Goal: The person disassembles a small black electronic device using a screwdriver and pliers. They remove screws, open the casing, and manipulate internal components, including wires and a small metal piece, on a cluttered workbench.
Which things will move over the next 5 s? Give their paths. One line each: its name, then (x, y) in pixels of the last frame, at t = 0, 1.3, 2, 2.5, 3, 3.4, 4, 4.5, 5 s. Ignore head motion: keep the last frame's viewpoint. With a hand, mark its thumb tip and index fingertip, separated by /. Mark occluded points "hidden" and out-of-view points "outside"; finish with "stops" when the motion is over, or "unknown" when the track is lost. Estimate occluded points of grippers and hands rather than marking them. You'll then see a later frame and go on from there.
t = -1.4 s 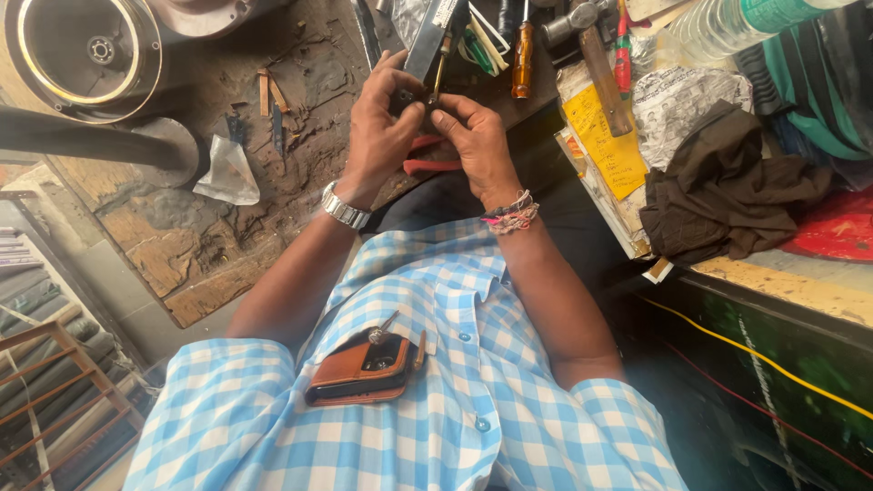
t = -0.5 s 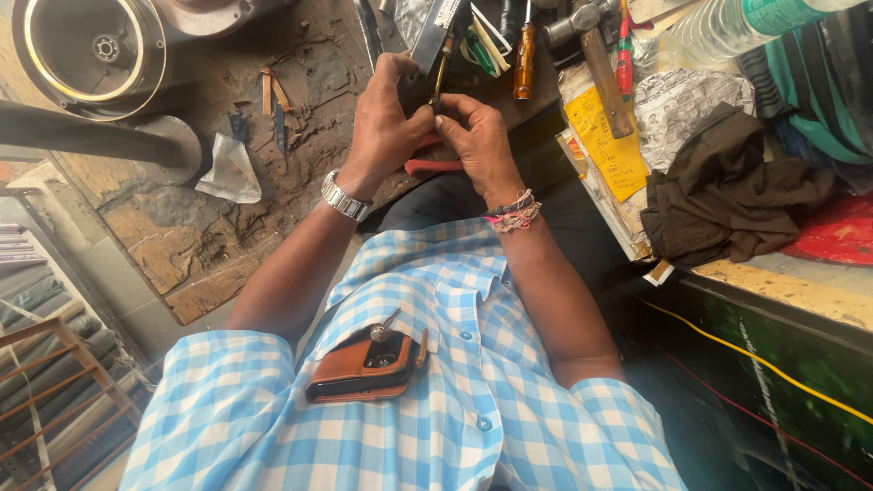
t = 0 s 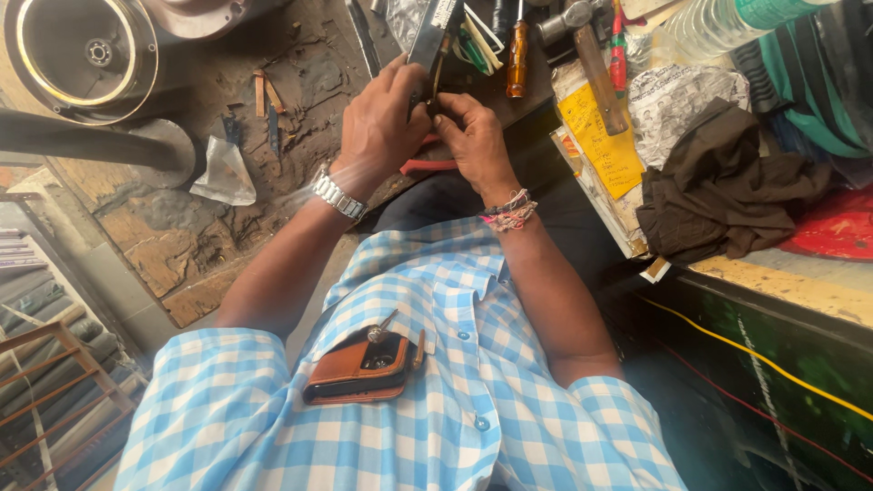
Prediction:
left hand: (415, 110)/(419, 78) (426, 118)/(430, 95) (334, 60)/(314, 35) (424, 111)/(426, 100) (425, 93)/(425, 94) (391, 69)/(385, 79) (417, 113)/(411, 99) (428, 120)/(437, 102) (427, 115)/(416, 78)
right hand: (436, 117)/(429, 97) (442, 113)/(446, 103) (459, 89)/(461, 86) (458, 110)/(460, 87) (442, 108)/(446, 99) (440, 106)/(445, 99) (441, 109)/(444, 102) (442, 169)/(442, 139) (424, 170)/(425, 148)

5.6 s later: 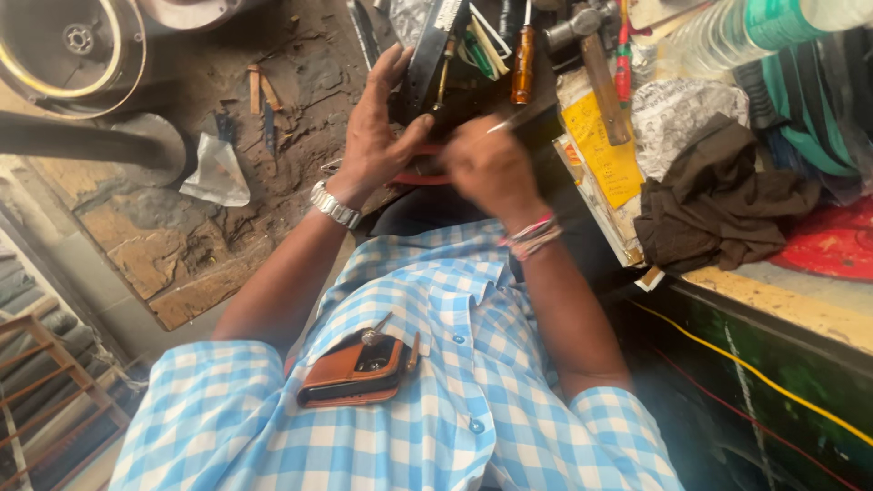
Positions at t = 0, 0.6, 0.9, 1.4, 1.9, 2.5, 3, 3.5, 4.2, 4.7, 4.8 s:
small green-handled screwdriver: (467, 48) (478, 52) (492, 68) (502, 91) (484, 111) (485, 116) (486, 117) (473, 123) (482, 114) stops
left hand: (431, 123)/(395, 47) (445, 110)/(396, 58) (451, 114)/(398, 59) (449, 108)/(404, 63) (444, 114)/(404, 65) (444, 114)/(404, 66) (445, 112)/(407, 66) (438, 111)/(403, 65) (454, 121)/(401, 61) (450, 127)/(416, 65) (451, 138)/(428, 72)
right hand: (450, 153)/(458, 150) (490, 65)/(497, 48) (497, 79)/(494, 61) (483, 92)/(494, 70) (488, 108)/(508, 92) (492, 110)/(512, 105) (494, 113)/(508, 106) (470, 122)/(481, 115) (465, 113)/(478, 89) (461, 120)/(464, 108) (458, 119)/(462, 108)

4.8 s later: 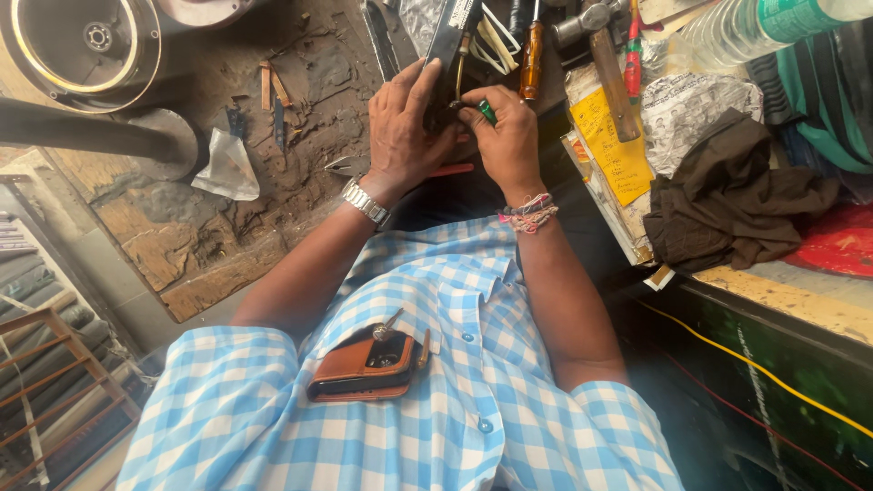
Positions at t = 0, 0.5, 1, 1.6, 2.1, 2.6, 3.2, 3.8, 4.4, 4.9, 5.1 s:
black rectangular electronic device: (446, 49) (436, 50) (440, 38) (432, 75) (426, 85) stops
small green-handled screwdriver: (486, 110) (497, 110) (518, 104) (515, 105) (501, 106) (487, 116) (483, 115) (483, 113) (485, 113) (469, 116) (481, 116)
left hand: (453, 130)/(430, 61) (462, 113)/(413, 57) (442, 68)/(455, 48) (465, 89)/(462, 76) (481, 76)/(464, 70) (487, 77)/(460, 66) (488, 73)/(461, 64) stops
right hand: (461, 110)/(465, 99) (480, 111)/(492, 85) (520, 113)/(526, 97) (533, 101)/(533, 88) (512, 105)/(517, 94) (472, 115)/(474, 98) (472, 109)/(470, 100) (477, 111)/(471, 104) (478, 108)/(473, 101) (468, 113)/(469, 111) (476, 111)/(471, 108)

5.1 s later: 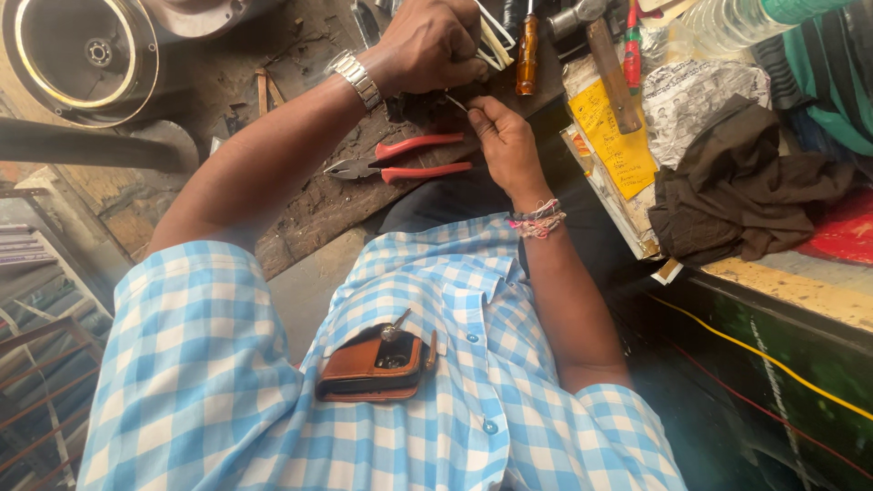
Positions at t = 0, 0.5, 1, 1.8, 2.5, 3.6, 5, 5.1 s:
black rectangular electronic device: (419, 90) (421, 92) (421, 85) (431, 53) stops
small green-handled screwdriver: (473, 116) (469, 109) (495, 106) (466, 102) (442, 111) (467, 116) (456, 108) (457, 107)
left hand: (477, 69)/(454, 66) (477, 67)/(452, 68) (482, 47)/(472, 45) (415, 130)/(411, 121) (432, 126)/(426, 117) (432, 115)/(417, 91) stops
right hand: (468, 111)/(463, 109) (464, 111)/(468, 107) (461, 108)/(474, 88) (452, 103)/(454, 92) (439, 110)/(448, 107) (474, 120)/(474, 96) (464, 108)/(457, 95) (464, 107)/(457, 97)

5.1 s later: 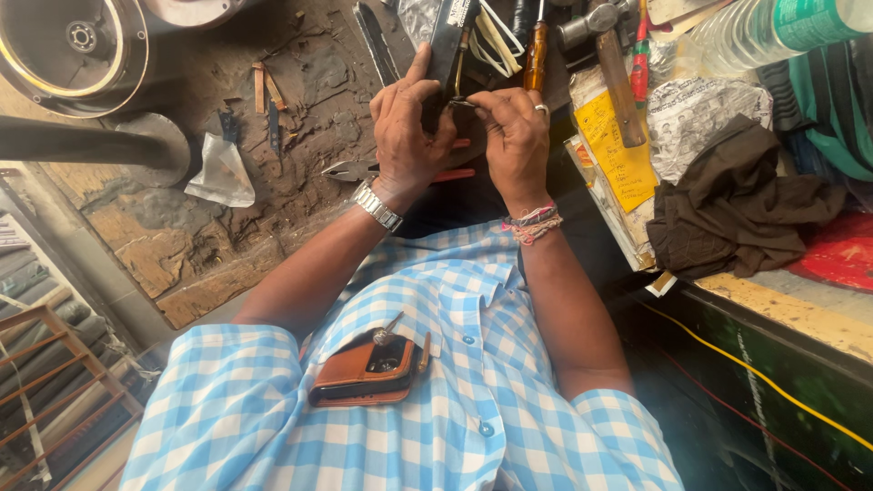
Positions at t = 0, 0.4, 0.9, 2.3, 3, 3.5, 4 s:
black rectangular electronic device: (447, 48) (446, 47) (442, 45) (446, 49) (419, 51) (402, 58) (406, 59)
small green-handled screwdriver: (486, 109) (484, 106) (471, 107) (516, 95) (473, 122) stops
red-handled pliers: (402, 165) (402, 165) (402, 165) (402, 165) (402, 171) (446, 167) (454, 146)
left hand: (444, 110)/(433, 87) (443, 110)/(432, 95) (440, 107)/(424, 88) (440, 111)/(426, 98) (375, 88)/(400, 12) (385, 119)/(378, 104) (372, 100)/(378, 107)
right hand: (479, 108)/(473, 97) (473, 106)/(473, 97) (463, 108)/(469, 98) (513, 109)/(522, 85) (423, 189)/(420, 156) (465, 191)/(473, 182) (466, 201)/(468, 186)

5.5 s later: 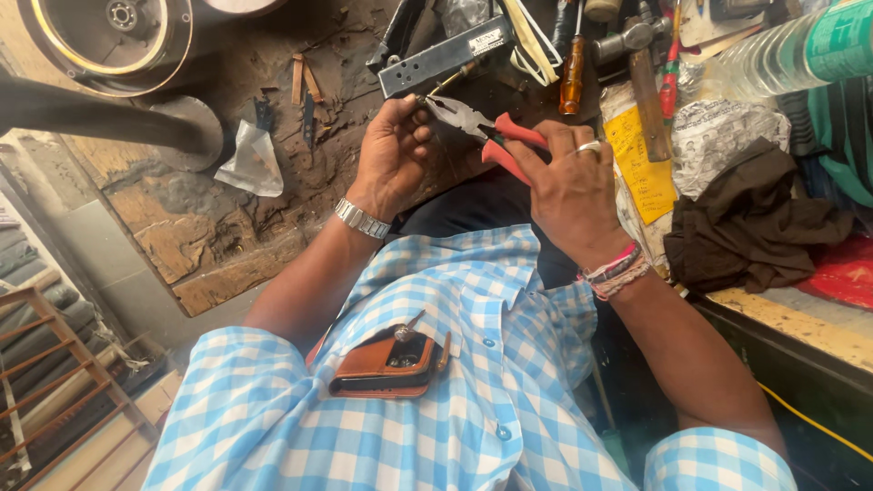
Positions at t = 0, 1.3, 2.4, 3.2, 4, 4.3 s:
red-handled pliers: (494, 136) (488, 136) (487, 139) (478, 112) (531, 146) (506, 140)
right hand: (537, 168)/(511, 137) (521, 171)/(512, 147) (520, 182)/(505, 138) (506, 140)/(508, 131) (567, 204)/(532, 149) (554, 195)/(511, 146)

